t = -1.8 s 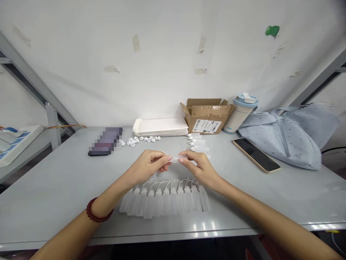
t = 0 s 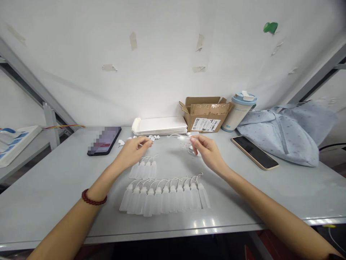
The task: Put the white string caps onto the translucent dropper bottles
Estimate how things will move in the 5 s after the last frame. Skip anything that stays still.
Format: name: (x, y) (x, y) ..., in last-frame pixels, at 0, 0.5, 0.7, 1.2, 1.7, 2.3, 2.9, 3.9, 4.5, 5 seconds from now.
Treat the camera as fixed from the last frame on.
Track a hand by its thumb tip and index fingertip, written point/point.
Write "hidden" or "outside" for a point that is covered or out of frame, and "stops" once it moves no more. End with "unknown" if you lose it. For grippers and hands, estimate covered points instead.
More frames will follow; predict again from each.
translucent dropper bottle: (194, 139) (199, 133) (198, 135) (194, 134) stops
white string cap: (183, 137) (190, 134) stops
translucent dropper bottle: (154, 170) (154, 170) (154, 170) (154, 170) (154, 170) (154, 169) (169, 164) (171, 165) stops
white string cap: hidden hidden hidden (138, 139) (145, 140) (152, 142) (153, 143) (168, 153) (168, 155) (167, 158)
left hand: (151, 142)/(152, 147) (137, 143)/(138, 141) (137, 145)/(139, 142) (137, 145)/(142, 141) (146, 142)/(148, 139) (151, 140)/(152, 138) (152, 141)/(155, 139) (169, 155)/(170, 150) (168, 157)/(170, 152) (170, 156)/(171, 160)
right hand: (191, 139)/(190, 146) (201, 134)/(199, 130) (200, 136)/(199, 133) (200, 136)/(199, 133) (177, 162)/(170, 158) (158, 183)/(150, 173) (166, 167)/(163, 168) (174, 170)/(172, 173) (171, 168)/(178, 166) (174, 170)/(177, 170)

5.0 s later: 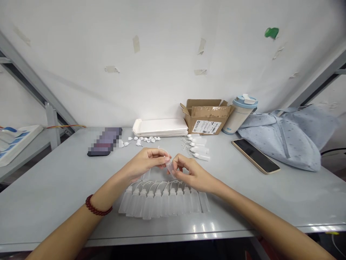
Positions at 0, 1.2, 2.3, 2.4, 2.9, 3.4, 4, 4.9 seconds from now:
translucent dropper bottle: (171, 168) (177, 165) (178, 164) (178, 163) (179, 162) (180, 156) stops
left hand: (171, 158)/(171, 162) (173, 160)/(172, 166) (172, 158)/(169, 170) (172, 157)/(167, 172) (173, 165)/(174, 169) (170, 152)/(168, 166) (172, 158)/(169, 166) (172, 156)/(166, 171)
right hand: (174, 173)/(177, 172) (174, 164)/(181, 163) (175, 162)/(182, 161) (175, 162)/(182, 162) (177, 158)/(183, 158) (176, 159)/(174, 155) (176, 159)/(172, 159) (175, 161)/(171, 157)

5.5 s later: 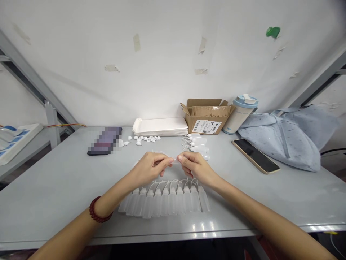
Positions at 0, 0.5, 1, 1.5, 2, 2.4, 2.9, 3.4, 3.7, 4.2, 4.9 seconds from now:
translucent dropper bottle: (181, 160) (186, 151) (202, 142) (199, 141) (199, 141) (199, 141) (199, 141) (199, 141) hidden hidden hidden
white string cap: (172, 160) (176, 151) (193, 142) (191, 140) (191, 140) (191, 140) (191, 140) (191, 140) hidden hidden hidden
translucent dropper bottle: hidden hidden (147, 171) (147, 171) (147, 171) (147, 172) (155, 169) (179, 158) (178, 157) (176, 166) (177, 164)
white string cap: hidden hidden hidden (143, 144) (145, 146) (146, 146) (149, 144) (154, 146) (164, 153) (168, 155) (169, 160)
left hand: (173, 159)/(164, 175) (161, 151)/(159, 156) (141, 145)/(142, 141) (141, 145)/(145, 145) (144, 147)/(149, 143) (146, 147)/(150, 145) (150, 146)/(152, 143) (158, 146)/(157, 146) (167, 154)/(167, 151) (169, 156)/(170, 153) (172, 162)/(172, 160)
right hand: (177, 156)/(183, 167) (183, 148)/(186, 158) (199, 142)/(198, 142) (198, 143)/(198, 142) (168, 164)/(162, 159) (152, 176)/(146, 173) (164, 168)/(150, 172) (180, 160)/(175, 160) (179, 162)/(174, 159) (177, 173)/(172, 171) (181, 168)/(178, 170)

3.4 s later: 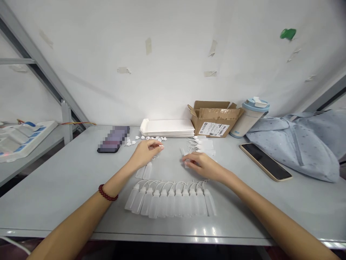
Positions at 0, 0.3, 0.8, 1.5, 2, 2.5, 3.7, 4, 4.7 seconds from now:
translucent dropper bottle: (185, 160) (185, 159) (183, 168) (184, 166) (184, 165) (184, 166) (184, 167) (183, 158) (181, 157)
white string cap: (162, 147) (171, 154) (175, 156) (176, 161) (178, 162) (176, 162) (178, 165) (174, 157) (173, 157)
left hand: (165, 147)/(163, 147) (174, 156)/(174, 153) (177, 157)/(178, 154) (179, 164)/(180, 162) (181, 160)/(182, 166) (180, 166)/(183, 166) (182, 164)/(181, 170) (177, 156)/(176, 161) (178, 153)/(176, 165)
right hand: (187, 162)/(181, 162) (186, 164)/(181, 160) (183, 175)/(179, 173) (188, 170)/(185, 172) (185, 164)/(187, 169) (184, 164)/(186, 168) (184, 164)/(186, 166) (183, 162)/(181, 157) (185, 158)/(182, 156)

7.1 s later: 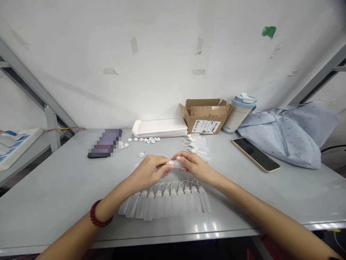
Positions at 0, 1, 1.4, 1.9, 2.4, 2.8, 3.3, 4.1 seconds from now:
translucent dropper bottle: (178, 165) (181, 162) (186, 153) (201, 143) stops
white string cap: (170, 164) (172, 162) (176, 151) (192, 144) (191, 144) (190, 142) stops
translucent dropper bottle: hidden hidden (142, 173) (142, 173) (142, 173) (142, 173) (142, 173) (156, 167)
white string cap: (141, 154) (141, 154) (141, 154) (141, 154) (139, 149) (138, 152) (137, 149) (139, 144)
left hand: (172, 164)/(167, 177) (174, 160)/(168, 176) (158, 147)/(157, 154) (139, 143)/(144, 142) (145, 151)/(144, 153) (141, 153)/(141, 153) (140, 150)/(142, 150) (145, 146)/(144, 147)
right hand: (176, 157)/(173, 163) (176, 158)/(177, 167) (182, 150)/(181, 154) (196, 141)/(197, 143) (199, 144)/(201, 144) (194, 144)/(194, 145) (155, 174)/(149, 171) (155, 168)/(155, 174)

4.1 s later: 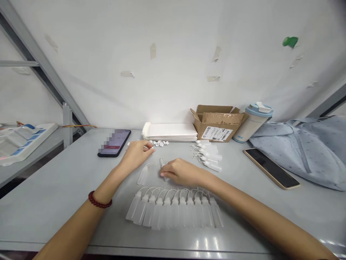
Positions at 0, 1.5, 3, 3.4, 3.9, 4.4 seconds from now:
translucent dropper bottle: (164, 172) (191, 183) (193, 176) (193, 176) (193, 166) (194, 167)
white string cap: (152, 148) (185, 171) (186, 169) (185, 174) (184, 167) (185, 169)
left hand: (154, 150)/(153, 150) (185, 168)/(182, 167) (185, 165)/(183, 179) (185, 172)/(187, 176) (185, 164)/(180, 178) (186, 170)/(183, 179)
right hand: (163, 173)/(163, 179) (195, 185)/(188, 188) (195, 178)/(192, 182) (194, 171)/(196, 177) (192, 169)/(192, 164) (194, 165)/(191, 168)

